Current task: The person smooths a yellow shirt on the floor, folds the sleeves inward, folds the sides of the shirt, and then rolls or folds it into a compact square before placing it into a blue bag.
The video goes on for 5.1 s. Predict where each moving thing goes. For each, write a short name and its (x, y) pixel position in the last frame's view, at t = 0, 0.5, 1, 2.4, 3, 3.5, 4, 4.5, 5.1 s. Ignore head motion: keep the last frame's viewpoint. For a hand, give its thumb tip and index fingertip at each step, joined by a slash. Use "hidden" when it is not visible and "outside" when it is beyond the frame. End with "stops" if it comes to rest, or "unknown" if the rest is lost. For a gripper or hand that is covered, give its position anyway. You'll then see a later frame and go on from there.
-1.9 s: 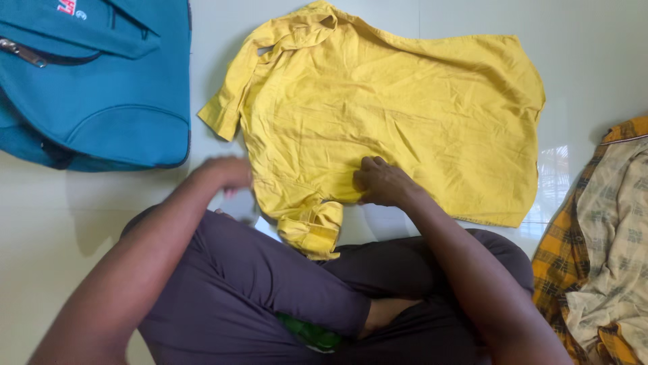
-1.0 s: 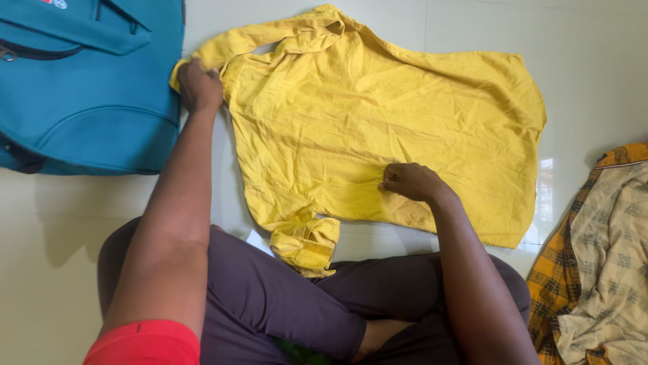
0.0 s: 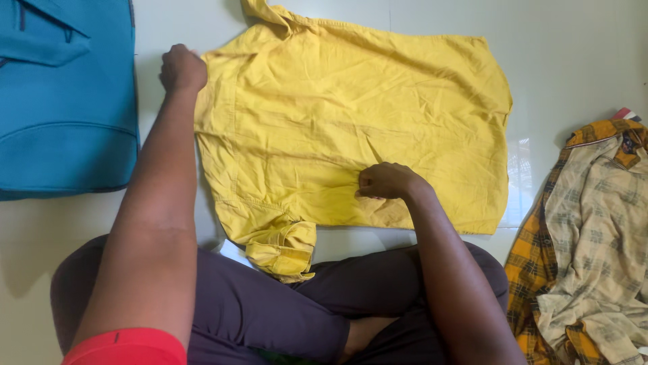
left hand: (202, 52)/(191, 48) (291, 40)/(259, 17) unknown
right hand: (359, 197)/(372, 197) (356, 193)/(368, 196) (361, 194)/(373, 199) (505, 151)/(509, 152) (483, 200)/(502, 181) (482, 205)/(486, 183) (485, 221)/(487, 195) (485, 216)/(502, 194) (512, 193)/(508, 177)

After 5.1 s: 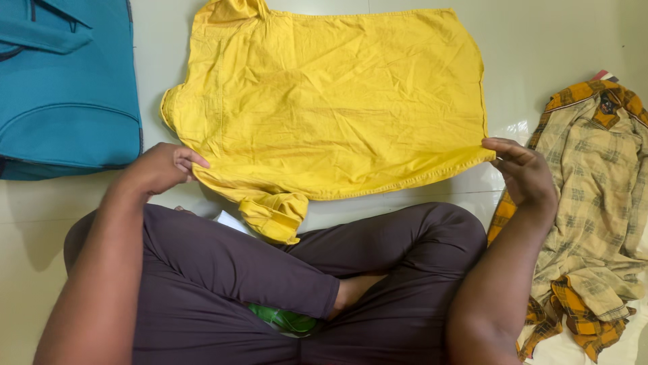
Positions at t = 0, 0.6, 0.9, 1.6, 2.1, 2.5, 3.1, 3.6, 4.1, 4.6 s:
yellow shirt: (329, 106) (320, 103) (325, 87) (320, 87) (313, 83) (321, 81) (319, 81) (314, 81) (336, 81) (341, 88)
left hand: (193, 180)/(208, 169) (177, 191)/(187, 183) (181, 104)/(185, 100) (204, 132)/(193, 120) (199, 147)/(184, 135) (194, 138)/(189, 121) (206, 119)/(193, 105) (200, 116)/(189, 112) (195, 102)/(185, 105) (206, 120)/(195, 114)
right hand: (495, 160)/(490, 144) (494, 174)/(485, 172) (492, 123)/(487, 121) (491, 110)/(487, 114) (477, 157)/(482, 148) (506, 143)/(510, 140) (481, 116)/(484, 102) (464, 123)/(477, 115) (481, 133)/(487, 136) (489, 132)/(490, 139)

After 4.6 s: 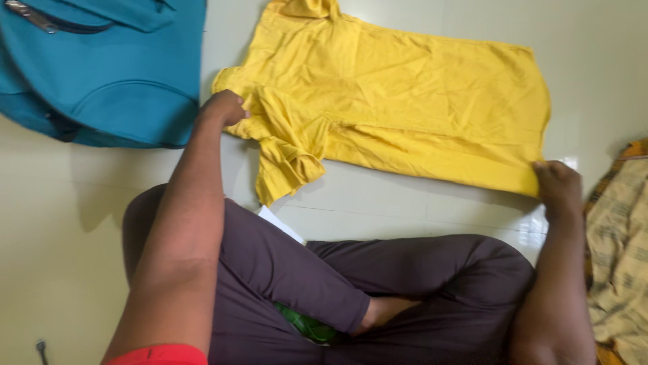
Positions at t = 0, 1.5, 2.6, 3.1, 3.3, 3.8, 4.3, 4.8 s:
yellow shirt: (390, 101) (369, 102) (357, 106) (345, 95) (350, 96) (356, 99) (355, 99) (363, 97)
left hand: (251, 116)/(240, 108) (275, 91)/(269, 91) (281, 97)/(268, 89) (284, 100)/(278, 80) (286, 96)/(285, 79) (274, 101)/(276, 92) (265, 109)/(266, 102) (264, 111)/(265, 102)
right hand: (537, 165)/(537, 172) (470, 108)/(458, 102) (445, 154)/(439, 138) (433, 150)/(453, 134) (426, 155)/(452, 135) (492, 145)/(497, 133) (476, 165)/(477, 145) (475, 154)/(496, 135)

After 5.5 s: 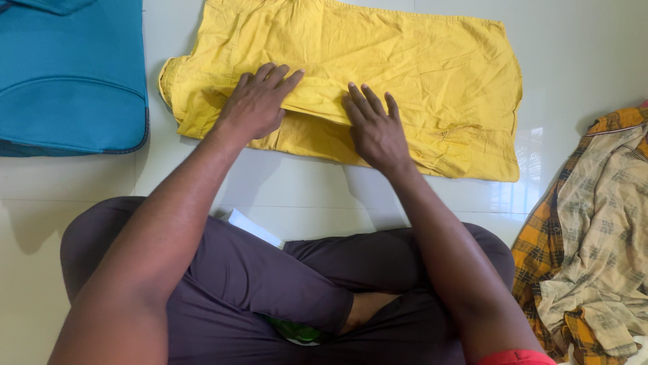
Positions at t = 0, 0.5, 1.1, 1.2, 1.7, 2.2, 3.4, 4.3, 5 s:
yellow shirt: (346, 89) (351, 92) (349, 93) (352, 93) (351, 90) (373, 100) (351, 91) (351, 91) (341, 89)
left hand: (277, 109)/(296, 72) (289, 120)/(302, 91) (285, 93)/(291, 74) (285, 89)/(290, 71) (277, 76)/(286, 61) (254, 86)/(278, 83) (292, 140)/(298, 126) (243, 111)/(248, 107) (314, 114)/(309, 104)
right hand: (355, 131)/(346, 100) (357, 144)/(344, 113) (403, 118)/(397, 99) (419, 115)/(416, 101) (520, 95)/(523, 82) (513, 111)/(531, 72) (461, 139)/(468, 113) (485, 162)/(478, 155) (446, 146)/(467, 125)

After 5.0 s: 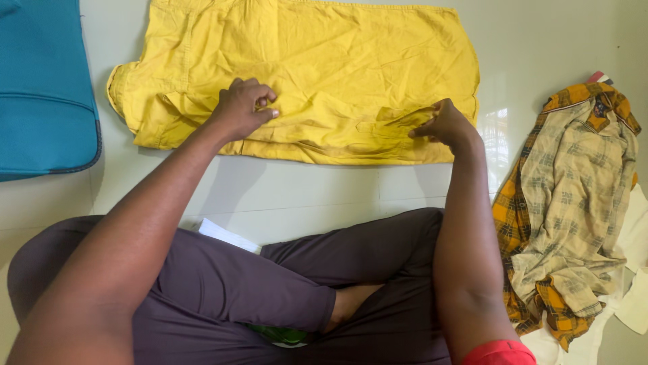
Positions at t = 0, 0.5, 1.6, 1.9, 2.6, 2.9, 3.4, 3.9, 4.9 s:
yellow shirt: (302, 83) (297, 81) (310, 83) (316, 80) (327, 79) (326, 81) (309, 76) (318, 77) (323, 79)
left hand: (275, 112)/(270, 102) (277, 110)/(271, 91) (280, 102)/(275, 83) (376, 126)/(367, 92) (201, 103)/(197, 88) (237, 138)/(240, 106) (219, 83)/(216, 73) (244, 88)/(237, 49) (227, 68)/(224, 62)
right hand: (413, 134)/(432, 111) (424, 143)/(422, 124) (371, 121)/(377, 93) (352, 130)/(355, 94) (349, 125)/(357, 92) (348, 116)/(351, 100) (358, 144)/(365, 122) (415, 100)/(412, 87) (524, 55)/(537, 29)

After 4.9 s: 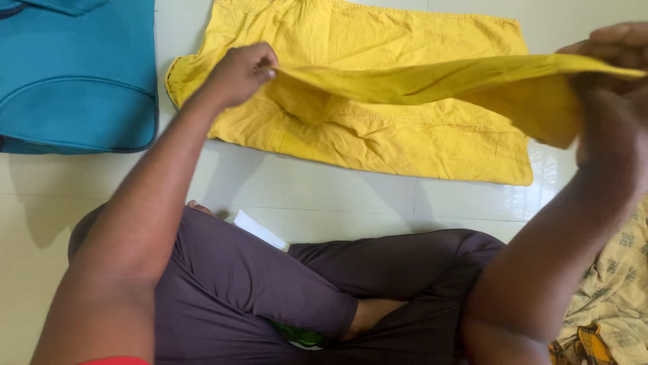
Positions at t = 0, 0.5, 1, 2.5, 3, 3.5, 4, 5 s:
yellow shirt: (362, 89) (367, 101) (357, 88) (357, 90) (358, 89) (363, 95) (334, 87) (365, 88)
left hand: (274, 75)/(272, 69) (260, 94)/(265, 90) (262, 81)/(268, 64) (270, 100)/(261, 90) (264, 86)/(259, 57) (247, 91)/(244, 81) (267, 110)/(252, 87) (264, 98)/(252, 84)
right hand: (578, 74)/(595, 49) (586, 93)/(585, 93) (491, 91)/(502, 91) (472, 139)/(482, 121) (467, 141)/(476, 115) (551, 121)/(540, 122) (471, 138)/(479, 132) (474, 152)/(488, 115)

